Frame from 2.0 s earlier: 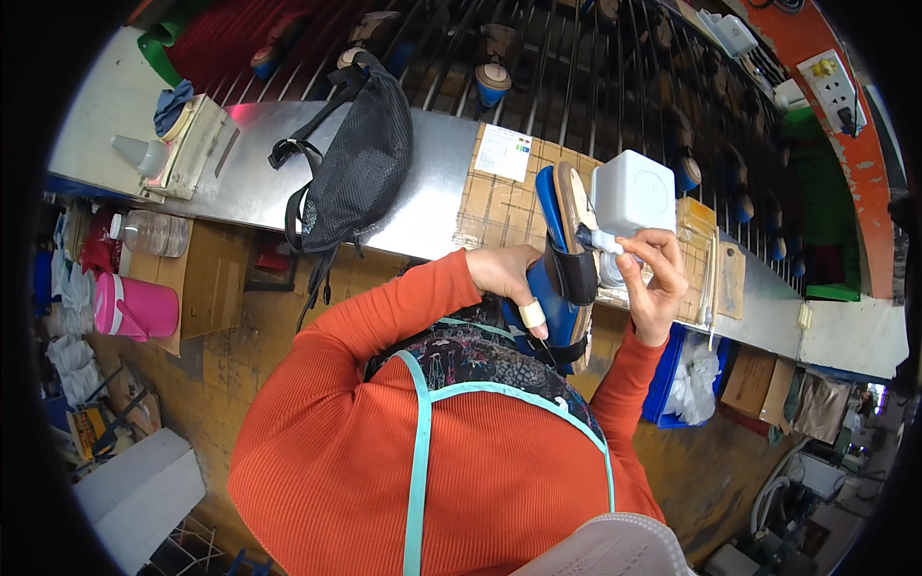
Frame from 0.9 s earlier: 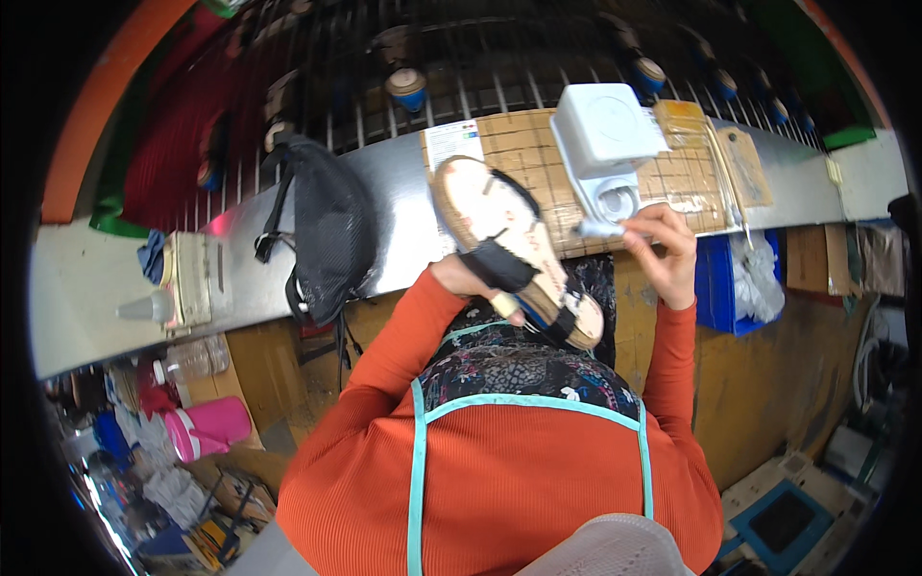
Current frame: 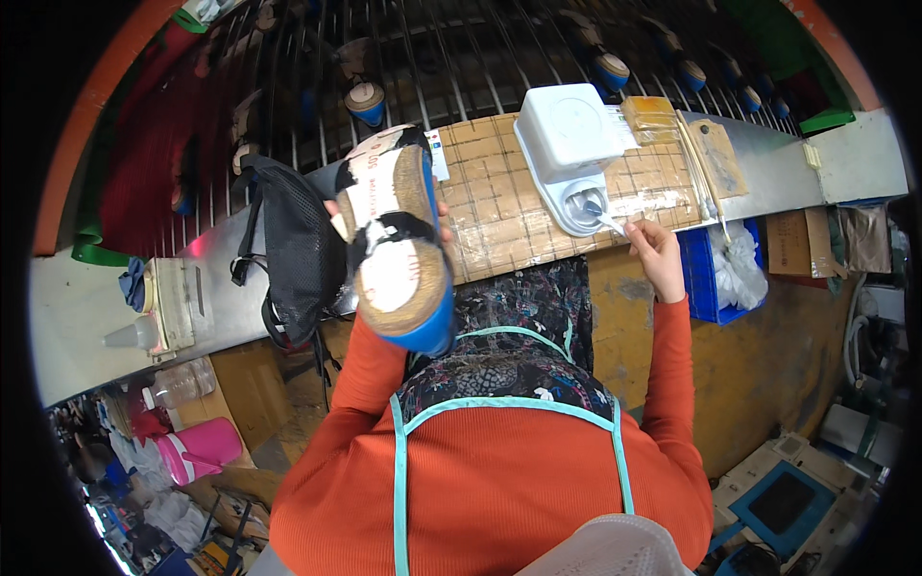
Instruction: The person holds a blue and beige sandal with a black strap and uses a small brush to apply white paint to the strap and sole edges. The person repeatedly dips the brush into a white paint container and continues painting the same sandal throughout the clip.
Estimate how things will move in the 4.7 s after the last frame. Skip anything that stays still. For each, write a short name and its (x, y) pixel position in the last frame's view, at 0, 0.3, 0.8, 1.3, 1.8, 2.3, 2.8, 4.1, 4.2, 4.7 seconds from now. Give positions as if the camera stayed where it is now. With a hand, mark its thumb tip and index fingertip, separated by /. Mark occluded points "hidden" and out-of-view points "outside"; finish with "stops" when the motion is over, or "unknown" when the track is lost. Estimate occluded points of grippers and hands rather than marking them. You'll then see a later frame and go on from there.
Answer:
blue and beige sandal with black straps: (395, 238) (468, 224) (479, 234) (471, 229) (472, 224) (472, 227) (456, 223) (456, 230) (453, 221) (452, 210)
small white brush: (608, 220) (571, 195) (507, 189) (497, 156) (506, 173) (508, 211) (513, 188) (490, 207) (491, 207) (500, 229)
left hand: (311, 204)/(433, 174) (409, 189)/(464, 174) (446, 214)/(480, 213) (445, 215)/(469, 199) (439, 198)/(473, 192) (427, 175)/(487, 185) (387, 169)/(463, 150) (413, 195)/(459, 207) (410, 188)/(457, 197) (411, 168)/(451, 174)
right hand: (626, 223)/(622, 234) (596, 218)/(601, 203) (538, 211)/(539, 190) (529, 176)/(530, 158) (542, 185)/(539, 167) (545, 202)/(541, 184) (544, 206)/(545, 190) (521, 222)/(523, 202) (520, 225)/(522, 206) (529, 239)/(528, 222)

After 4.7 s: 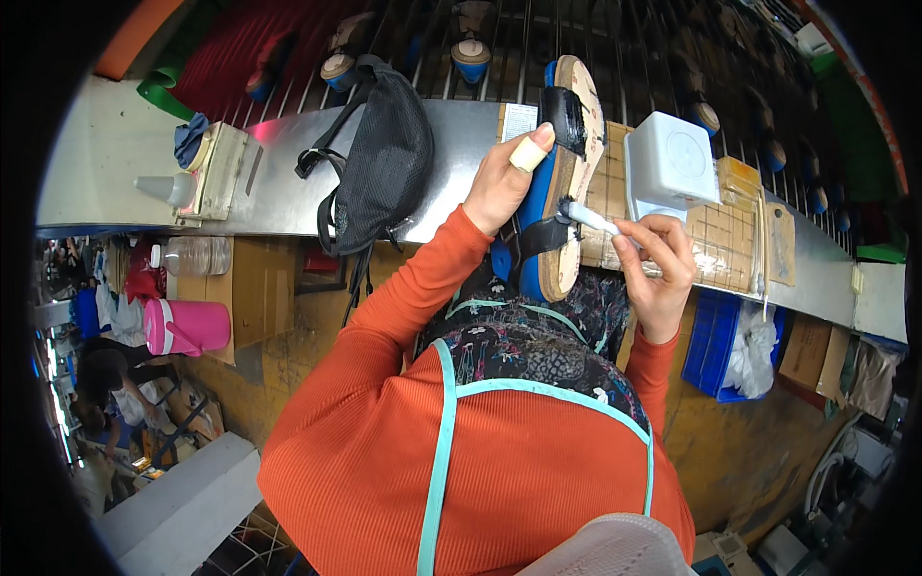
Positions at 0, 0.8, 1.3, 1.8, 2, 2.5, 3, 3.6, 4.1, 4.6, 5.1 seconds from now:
blue and beige sandal with black straps: (556, 184) (566, 183) (567, 186) (573, 192) (566, 201) (543, 190) (541, 185) (554, 197) (539, 240) (550, 287) (560, 304)
small white brush: (592, 219) (606, 229) (599, 260) (613, 251) (615, 225) (596, 257) (590, 249) (599, 253) (570, 252) (565, 266) (572, 279)
left hand: (541, 129)/(563, 154) (558, 130)/(572, 151) (558, 127)/(579, 147) (559, 125)/(592, 141) (542, 133)/(577, 143) (530, 139)/(546, 151) (532, 135)/(545, 144) (549, 120)/(580, 138) (554, 205)/(594, 212) (556, 237)/(600, 294) (559, 329)/(584, 267)
right hand: (615, 239)/(620, 223) (626, 248)/(634, 232) (622, 271)/(628, 254) (633, 258)/(640, 242) (625, 247)/(629, 234) (614, 279)/(619, 264) (608, 269)/(615, 253) (619, 263)/(624, 248) (599, 249)/(596, 230) (599, 260)/(594, 240) (601, 269)/(593, 252)

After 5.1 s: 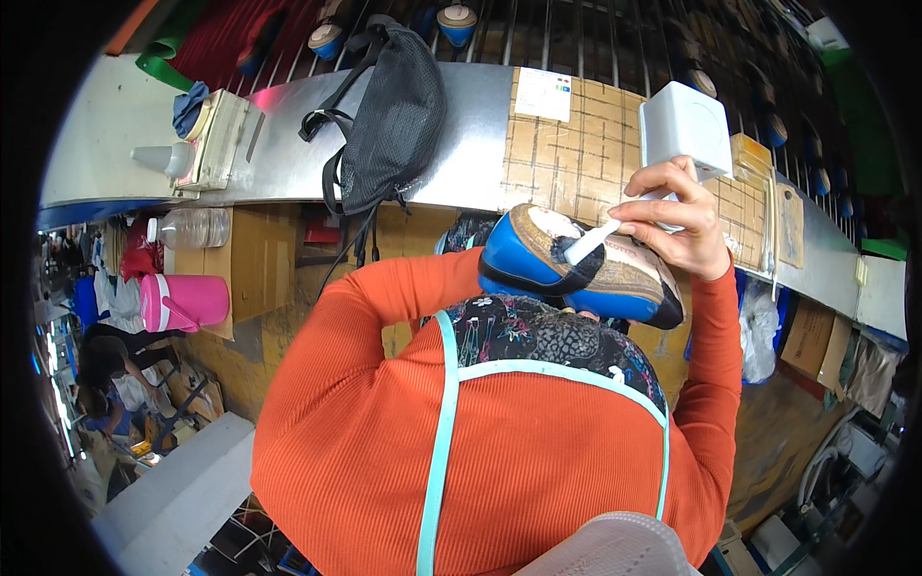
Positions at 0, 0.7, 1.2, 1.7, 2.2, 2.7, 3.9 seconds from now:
small white brush: (592, 239) (596, 248) (596, 240) (600, 240) (615, 227) (575, 236) (609, 243)
left hand: (576, 293)/(601, 232) (565, 277)/(586, 223) (555, 222)/(583, 219) (561, 210)/(614, 248) (593, 227)/(618, 302) (607, 244)/(616, 322) (620, 255)/(619, 337)
right hand: (621, 230)/(614, 211) (627, 233)/(620, 218) (626, 230)/(621, 213) (630, 236)/(626, 219) (650, 224)/(646, 205) (608, 229)/(601, 213) (636, 234)/(634, 220)

